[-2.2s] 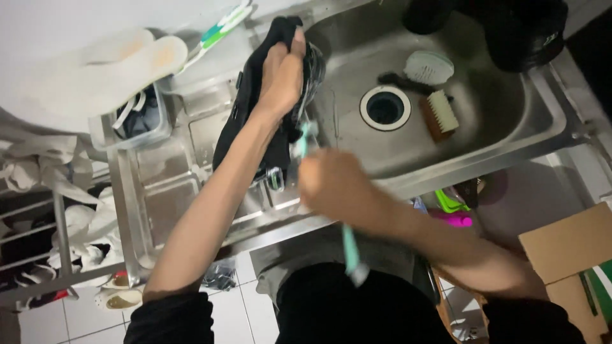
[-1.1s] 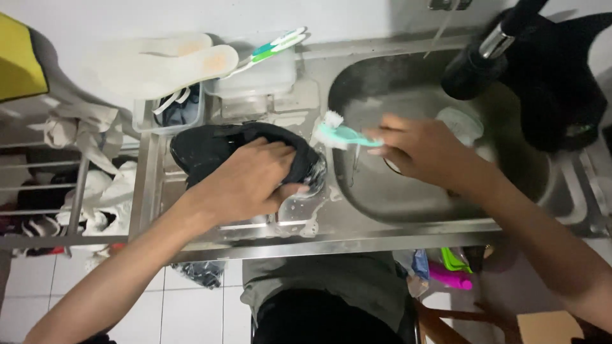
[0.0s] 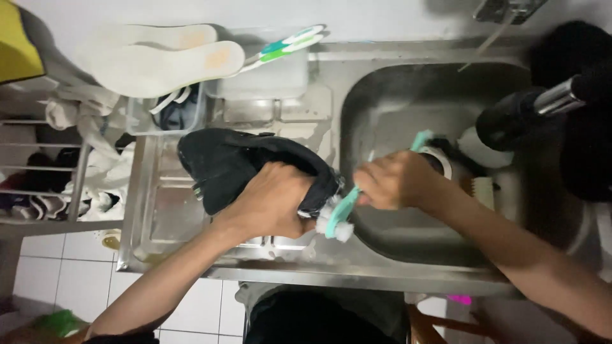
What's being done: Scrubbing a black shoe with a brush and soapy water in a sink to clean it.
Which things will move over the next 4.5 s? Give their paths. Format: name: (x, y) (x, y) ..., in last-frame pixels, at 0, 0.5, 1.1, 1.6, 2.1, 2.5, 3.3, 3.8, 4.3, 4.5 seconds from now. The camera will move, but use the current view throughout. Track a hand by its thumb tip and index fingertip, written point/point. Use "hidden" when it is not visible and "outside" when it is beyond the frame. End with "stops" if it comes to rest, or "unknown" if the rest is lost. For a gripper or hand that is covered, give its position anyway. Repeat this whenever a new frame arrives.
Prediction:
black shoe: (256, 174) (249, 202) (261, 212) (314, 191) (312, 183) (302, 191) (292, 164) (306, 173) stops
mint green long-handled scrub brush: (371, 183) (392, 162) (388, 185) (391, 175) (385, 153) (381, 165) (387, 144) (355, 189) (410, 144) (381, 158)
left hand: (315, 223)/(299, 206) (292, 229)/(278, 230) (302, 215)/(299, 220) (317, 215)/(325, 221) (320, 290)/(327, 260) (270, 230)/(263, 152) (281, 233)/(274, 174) (291, 240)/(278, 176) (288, 238)/(266, 172) (288, 241)/(268, 174)
right hand: (358, 188)/(371, 176) (378, 164)/(392, 164) (384, 184)/(398, 182) (400, 226)/(394, 173) (376, 200)/(385, 144) (359, 194)/(366, 130) (352, 169)/(369, 161) (335, 185)/(358, 194) (372, 156)/(416, 165) (352, 173)/(391, 178)

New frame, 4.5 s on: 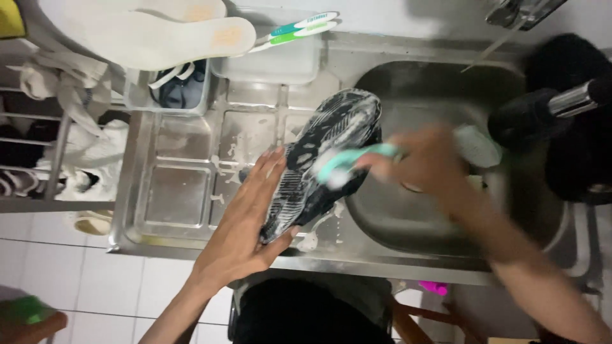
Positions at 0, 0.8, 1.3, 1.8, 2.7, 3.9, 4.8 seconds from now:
black shoe: (320, 161) (325, 165) (326, 167) (330, 162) (314, 160) (321, 168) (327, 149)
mint green long-handled scrub brush: (387, 151) (394, 143) (391, 154) (404, 132) (408, 138) (421, 131) (429, 117)
left hand: (296, 227)/(282, 159) (298, 225)/(285, 158) (299, 227)/(286, 157) (303, 225)/(288, 157) (299, 228)/(281, 161) (299, 234)/(293, 169) (294, 218)/(288, 177)
right hand: (358, 164)/(395, 171) (380, 136)/(410, 150) (384, 146)/(403, 160) (390, 129)/(422, 152) (369, 154)/(399, 147) (386, 142)/(428, 138) (424, 114)/(412, 100)

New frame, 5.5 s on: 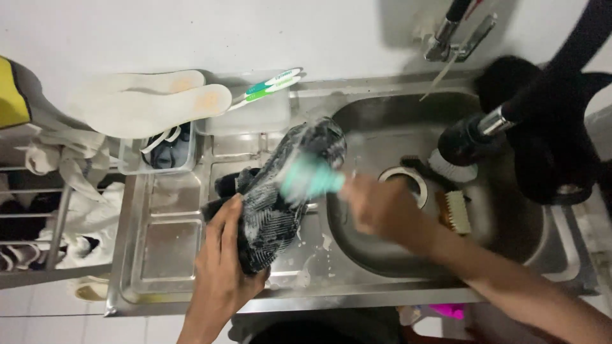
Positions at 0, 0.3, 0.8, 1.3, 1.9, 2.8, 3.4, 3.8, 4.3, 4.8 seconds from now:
black shoe: (285, 191) (282, 190) (275, 190) (266, 190) (280, 176) (284, 186) (264, 186) (269, 184) (280, 168) (309, 183)
mint green long-handled scrub brush: (344, 183) (338, 191) (357, 174) (325, 210) (313, 216) (326, 218) (353, 166) (353, 168) (351, 168) (363, 183)
left hand: (261, 264)/(237, 202) (260, 264)/(230, 203) (257, 261)/(227, 208) (259, 262)/(219, 205) (263, 245)/(212, 174) (257, 255)/(228, 206) (261, 253)/(210, 192) (280, 257)/(227, 190) (278, 239)/(236, 155) (300, 246)/(260, 179)
right hand: (351, 190)/(350, 190) (359, 192)/(347, 191) (359, 184)/(350, 169) (333, 216)/(335, 212) (316, 222)/(305, 197) (322, 222)/(312, 203) (337, 188)/(345, 194) (349, 172)/(342, 154) (343, 172)/(344, 156) (345, 188)/(357, 190)

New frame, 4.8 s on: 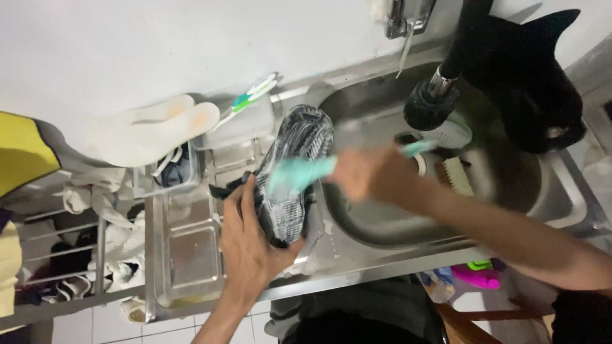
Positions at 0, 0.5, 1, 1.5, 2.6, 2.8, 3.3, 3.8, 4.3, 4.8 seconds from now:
black shoe: (295, 174) (295, 175) (297, 173) (295, 175) (266, 174) (270, 174) (264, 174) (257, 203) (266, 143) (261, 200)
mint green long-handled scrub brush: (344, 164) (341, 163) (345, 163) (341, 159) (316, 175) (321, 174) (336, 190) (352, 142) (372, 138) (356, 152)
left hand: (298, 232)/(249, 177) (305, 231)/(253, 180) (307, 229)/(260, 180) (303, 225)/(268, 179) (285, 241)/(227, 188) (288, 243)/(234, 182) (281, 246)/(223, 188) (247, 269)/(213, 195) (211, 148)/(209, 116) (293, 185)/(291, 126)
right hand: (328, 172)/(341, 172) (330, 166)/(344, 146) (335, 165)/(347, 161) (346, 153)/(348, 148) (310, 196)/(307, 175) (315, 197)/(314, 180) (325, 198)/(320, 176) (340, 151)/(338, 135) (322, 192)/(336, 151) (345, 162)/(366, 160)

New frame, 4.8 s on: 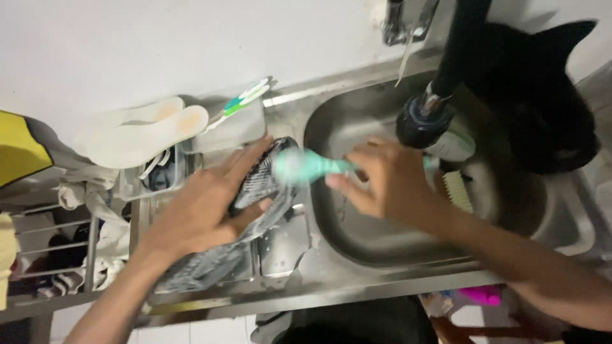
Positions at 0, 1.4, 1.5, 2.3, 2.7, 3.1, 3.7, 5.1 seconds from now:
black shoe: (239, 218) (239, 220) (237, 217) (245, 224) (244, 227) (244, 234) (238, 232) (225, 240)
mint green long-handled scrub brush: (346, 168) (327, 192) (330, 175) (324, 164) (320, 176) (318, 182) (325, 164) (329, 192)
left hand: (275, 203)/(276, 139) (258, 189)/(264, 149) (256, 188)/(263, 149) (269, 204)/(271, 161) (264, 200)/(270, 161) (264, 206)/(267, 162) (257, 198)/(268, 158) (231, 184)/(261, 158)
right hand: (333, 178)/(357, 177) (325, 187)/(322, 175) (328, 186)/(322, 176) (319, 176)/(316, 161) (315, 184)/(306, 175) (316, 177)/(309, 162) (321, 173)/(320, 167) (329, 189)/(318, 180)

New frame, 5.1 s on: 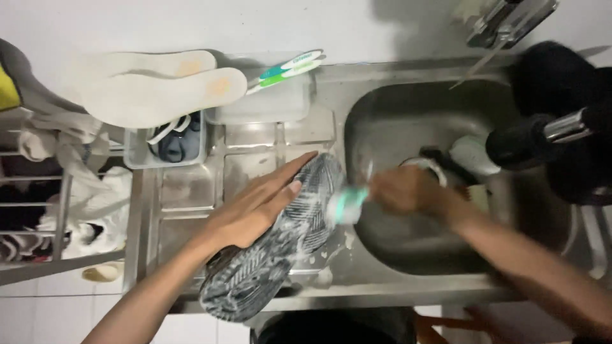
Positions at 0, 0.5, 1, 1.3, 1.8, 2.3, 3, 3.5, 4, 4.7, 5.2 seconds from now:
black shoe: (275, 239) (282, 234) (285, 236) (277, 236) (271, 244) (266, 241) (276, 244) (280, 252) (282, 252) (294, 233) (298, 229)
mint green long-handled scrub brush: (371, 193) (373, 167) (366, 165) (367, 166) (363, 181) (365, 172) (359, 182) (351, 187) (353, 178) (362, 183) (366, 185)
left hand: (298, 179)/(315, 148) (302, 181)/(317, 150) (305, 180)/(318, 149) (290, 173)/(312, 149) (292, 232)/(309, 156) (283, 224)/(301, 146) (290, 228)/(300, 142) (293, 228)/(297, 147) (296, 226)/(298, 146) (303, 224)/(309, 138) (303, 220)/(307, 140)
right hand: (370, 189)/(362, 179) (372, 177)/(362, 169) (357, 178)/(352, 160) (360, 178)/(369, 176) (356, 185)/(362, 185) (361, 179)/(367, 180) (359, 186)/(352, 175) (353, 181)/(348, 178) (355, 177)/(365, 180) (358, 185)/(364, 184) (372, 176)/(350, 177)

